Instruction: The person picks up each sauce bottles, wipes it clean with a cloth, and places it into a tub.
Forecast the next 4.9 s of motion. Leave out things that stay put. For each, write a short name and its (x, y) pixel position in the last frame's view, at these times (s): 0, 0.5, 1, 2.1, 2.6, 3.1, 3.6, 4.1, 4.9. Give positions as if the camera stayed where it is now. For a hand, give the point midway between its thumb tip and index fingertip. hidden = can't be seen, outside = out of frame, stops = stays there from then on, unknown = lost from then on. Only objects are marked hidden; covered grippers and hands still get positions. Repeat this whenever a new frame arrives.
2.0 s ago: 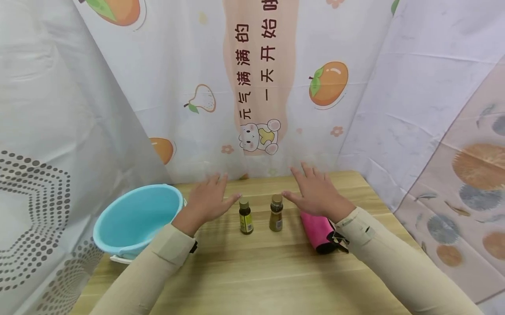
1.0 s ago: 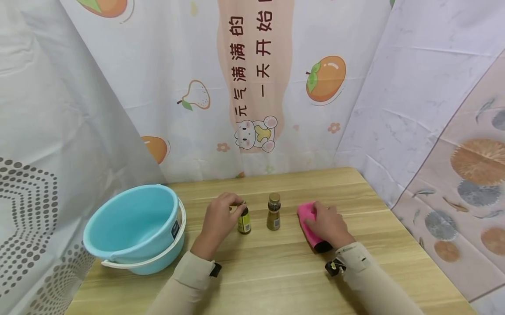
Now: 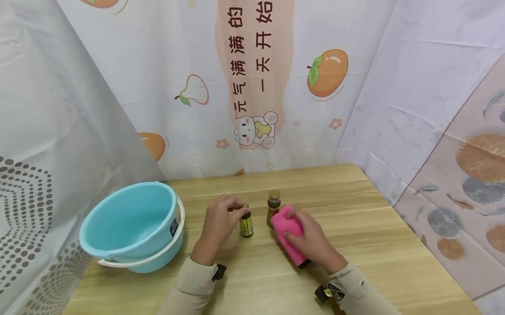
amber sauce bottle with gold cap: (273, 210) (269, 202) (272, 199) stops
pink cloth: (289, 234) (283, 225) (279, 216) (266, 219) (271, 207) (274, 206) (272, 206) (273, 206) (268, 215)
left hand: (245, 210) (246, 209) (245, 209) (252, 211) (251, 211) (259, 213) (251, 215) stops
right hand: (284, 228) (278, 219) (271, 207) (258, 216) (271, 212) (271, 218) (272, 216) (265, 208) (263, 221)

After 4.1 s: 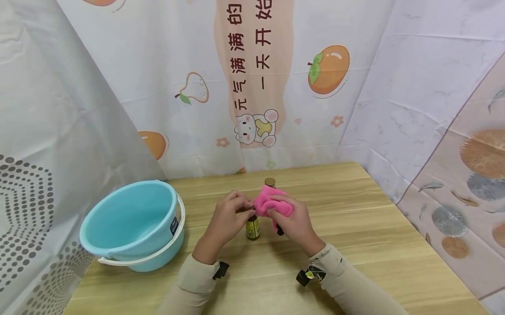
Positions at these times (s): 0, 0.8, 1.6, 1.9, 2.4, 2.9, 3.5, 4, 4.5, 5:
pink cloth: (273, 204) (269, 214) (267, 224) (268, 221) (269, 211) (270, 209) (270, 215) (270, 222) (270, 218) (271, 207)
right hand: (265, 206) (264, 219) (263, 227) (264, 226) (264, 217) (266, 215) (265, 221) (267, 226) (267, 223) (269, 214)

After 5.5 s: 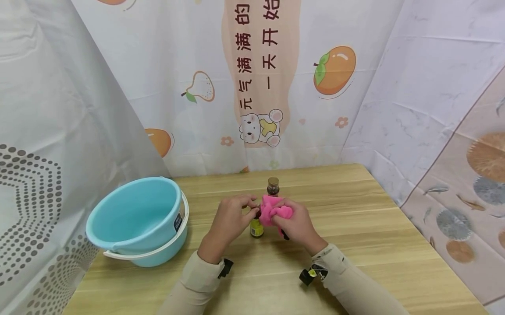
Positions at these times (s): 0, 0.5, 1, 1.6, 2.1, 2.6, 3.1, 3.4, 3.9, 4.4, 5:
pink cloth: (274, 210) (273, 216) (273, 221) (274, 215) (274, 206) (274, 211) (273, 219) (273, 220) (273, 216) (274, 205) (272, 214)

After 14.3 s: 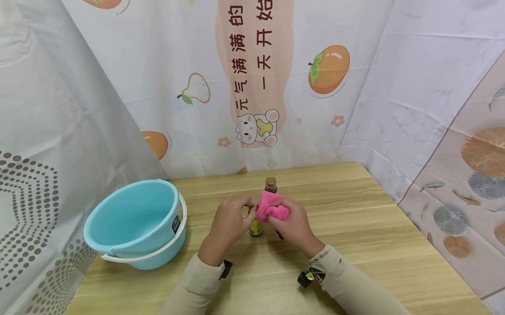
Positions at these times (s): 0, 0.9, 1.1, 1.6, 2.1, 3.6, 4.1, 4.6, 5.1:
pink cloth: (271, 207) (269, 220) (269, 221) (269, 216) (272, 207) (269, 221) (269, 217) (272, 208) (270, 212)
right hand: (265, 214) (267, 227) (267, 228) (266, 222) (265, 215) (267, 227) (267, 223) (267, 216) (267, 218)

